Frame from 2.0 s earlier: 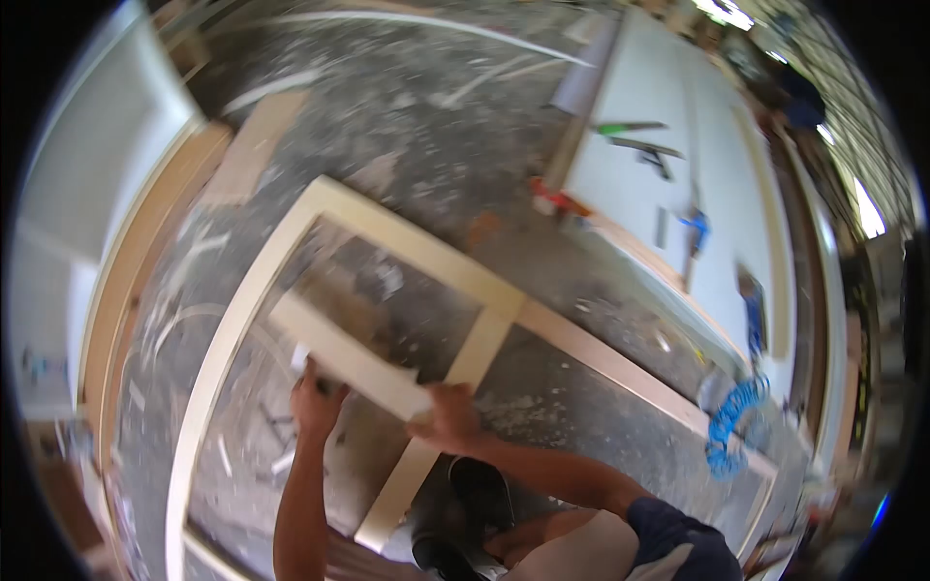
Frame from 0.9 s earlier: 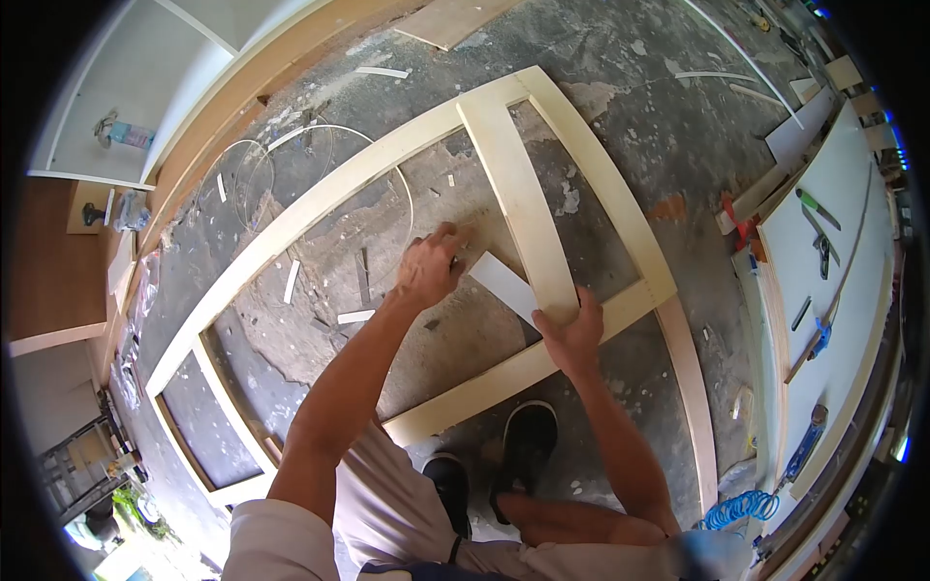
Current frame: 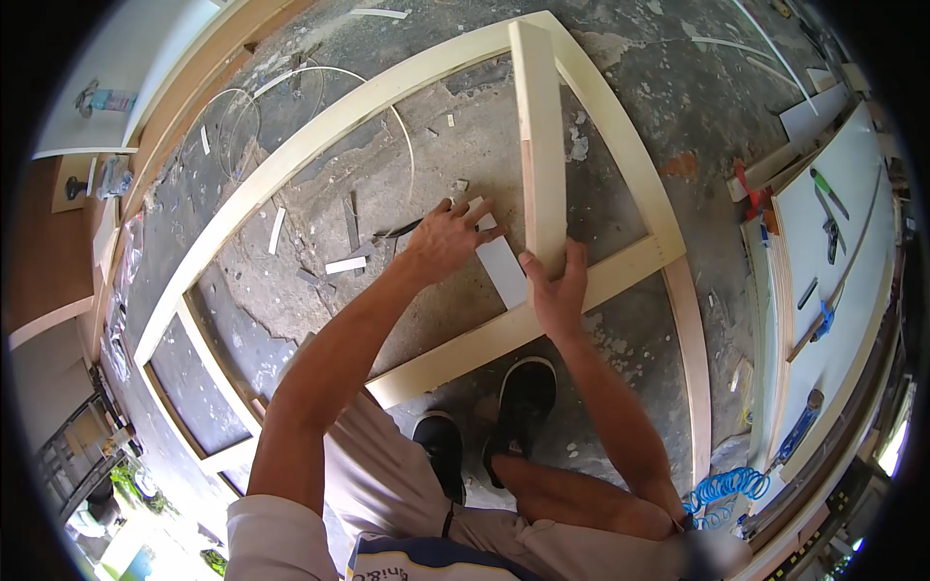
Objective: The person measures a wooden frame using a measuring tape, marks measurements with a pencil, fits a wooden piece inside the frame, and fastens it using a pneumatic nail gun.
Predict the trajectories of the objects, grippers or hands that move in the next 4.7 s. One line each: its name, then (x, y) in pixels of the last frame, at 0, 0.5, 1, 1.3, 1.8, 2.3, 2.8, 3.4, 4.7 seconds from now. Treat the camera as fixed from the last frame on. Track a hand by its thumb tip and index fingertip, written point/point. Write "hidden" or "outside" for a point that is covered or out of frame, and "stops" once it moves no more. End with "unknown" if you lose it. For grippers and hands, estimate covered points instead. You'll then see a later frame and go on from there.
short pale wooden plank: (542, 145) (459, 172) (449, 182) (459, 177) (451, 189) (454, 188) (455, 193) stops
tape measure with black strap: (443, 229) (394, 213) (410, 225) (388, 207) (382, 198) (363, 109) (362, 112) hidden hidden
left hand: (458, 244)/(501, 228) (415, 212)/(412, 184) (434, 202)/(422, 196) (398, 166)/(391, 152) (387, 209)/(400, 178) (389, 116)/(404, 85) (383, 116)/(405, 90) (384, 124)/(412, 88) (395, 112)/(370, 87)
right hand: (527, 256)/(552, 241) (483, 276)/(518, 246) (478, 280)/(511, 243) (481, 276)/(515, 242) (482, 290)/(513, 256) (487, 297)/(514, 241) (495, 303)/(516, 255) (490, 300)/(517, 258) (482, 302)/(512, 261)

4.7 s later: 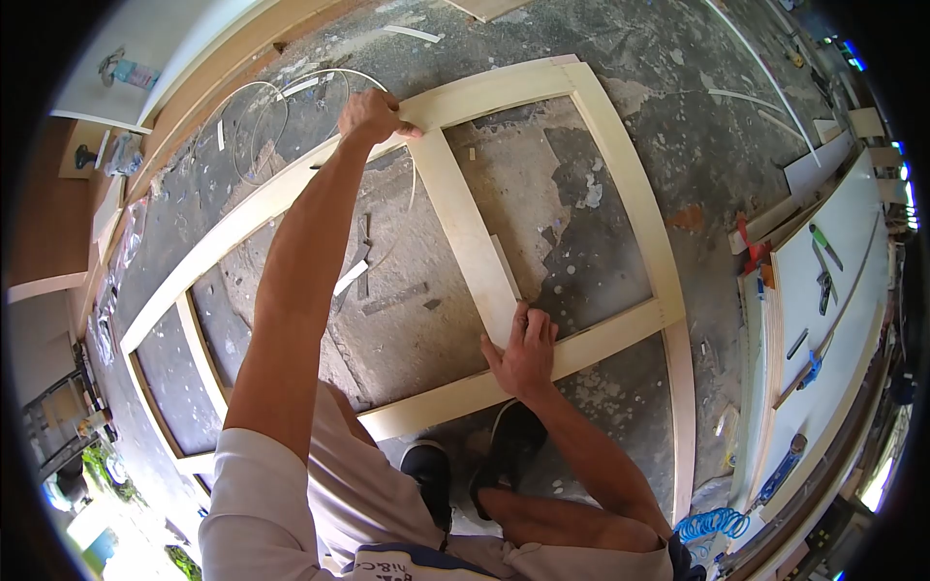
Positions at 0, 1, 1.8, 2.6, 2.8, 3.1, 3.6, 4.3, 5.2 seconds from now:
short pale wooden plank: (465, 232) (464, 233) (460, 249) (462, 264) (464, 267) (462, 260) (462, 255) (468, 250) (471, 260)
tape measure with black strap: hidden (355, 139) (401, 206) (453, 240) (455, 251) (468, 271) (468, 270) (472, 264) (428, 192)
left hand: (419, 139)/(397, 109) (418, 137)/(379, 128) (437, 248)/(455, 203) (443, 294)/(486, 261) (448, 312)/(490, 274) (461, 318)/(498, 297) (466, 315)/(497, 298) (471, 315)/(503, 291) (437, 140)/(399, 151)
right hand: (486, 338)/(520, 302) (481, 338)/(515, 304) (478, 340)/(517, 310) (499, 382)/(538, 339) (496, 384)/(530, 348) (493, 380)/(527, 349) (492, 370)/(524, 349) (496, 364)/(528, 344) (498, 363)/(528, 342)

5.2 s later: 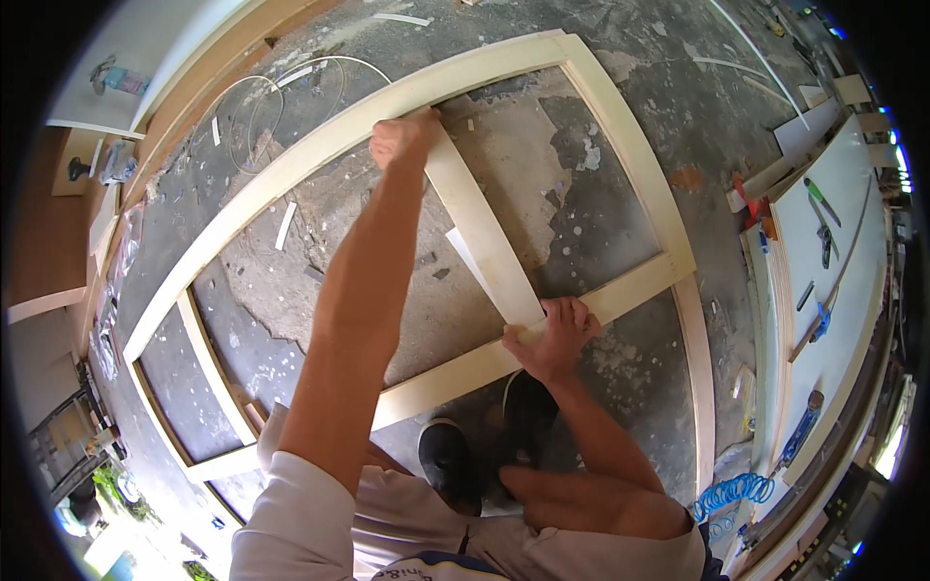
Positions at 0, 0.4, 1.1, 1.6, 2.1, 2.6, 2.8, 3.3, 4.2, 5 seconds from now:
short pale wooden plank: (478, 225) (477, 213) (482, 219) (481, 220) (480, 218) (481, 220) (480, 220) (484, 225) (492, 227) (501, 229)
tape measure with black strap: (429, 165) (411, 143) (408, 143) (405, 142) (401, 144) (402, 144) (401, 145) (446, 195) (501, 266) (496, 267)
left hand: (435, 112)/(398, 127) (404, 101)/(388, 121) (409, 106)/(402, 107) (412, 106)/(405, 116) (409, 110)/(403, 116) (410, 110)/(401, 116) (404, 106)/(400, 116) (475, 228)/(479, 193) (499, 298)/(539, 288) (489, 300)/(530, 285)
right hand: (513, 329)/(542, 304) (513, 328)/(543, 307) (516, 327)/(547, 304) (514, 327)/(546, 306) (518, 327)/(546, 307) (519, 326)/(546, 307) (518, 328)/(545, 308) (518, 329)/(545, 307) (675, 370)/(699, 366) (792, 420)/(803, 426)

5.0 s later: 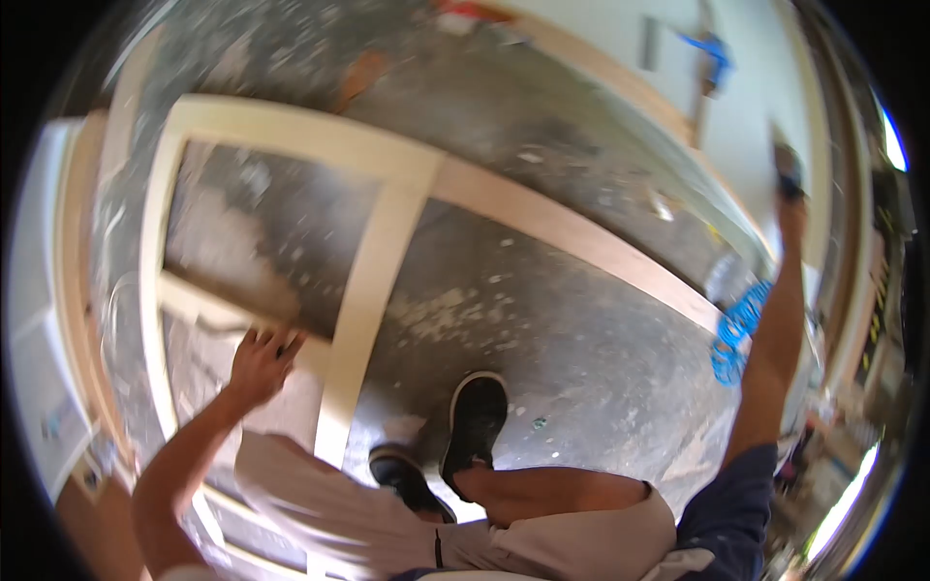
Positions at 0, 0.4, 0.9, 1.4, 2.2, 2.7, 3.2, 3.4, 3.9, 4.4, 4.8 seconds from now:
tape measure with black strap: (267, 349) (269, 344) (271, 335) (267, 335) (296, 395) (300, 384) stops
blue pneumatic nail gun: (788, 171) (797, 208) (373, 360) (346, 366) (348, 367) (340, 336) (333, 360) (332, 360) (333, 362) (334, 357) (337, 349)
left hand: (291, 368)/(302, 333) (294, 365)/(305, 330) (292, 356)/(304, 328) (289, 354)/(301, 334) (331, 371)/(254, 368) (331, 368)/(270, 363) (330, 367)/(269, 363) (329, 368)/(268, 363) (329, 369)/(268, 364) (329, 368)/(267, 364) (333, 379)/(272, 366)
right hand: (776, 188)/(794, 188) (789, 205)/(805, 209) (420, 348)/(369, 324) (375, 352)/(334, 339) (372, 345)/(335, 335) (365, 322)/(325, 304) (351, 339)/(316, 334) (348, 337)/(314, 334) (344, 334)/(312, 337) (339, 326)/(315, 328) (344, 323)/(320, 325)

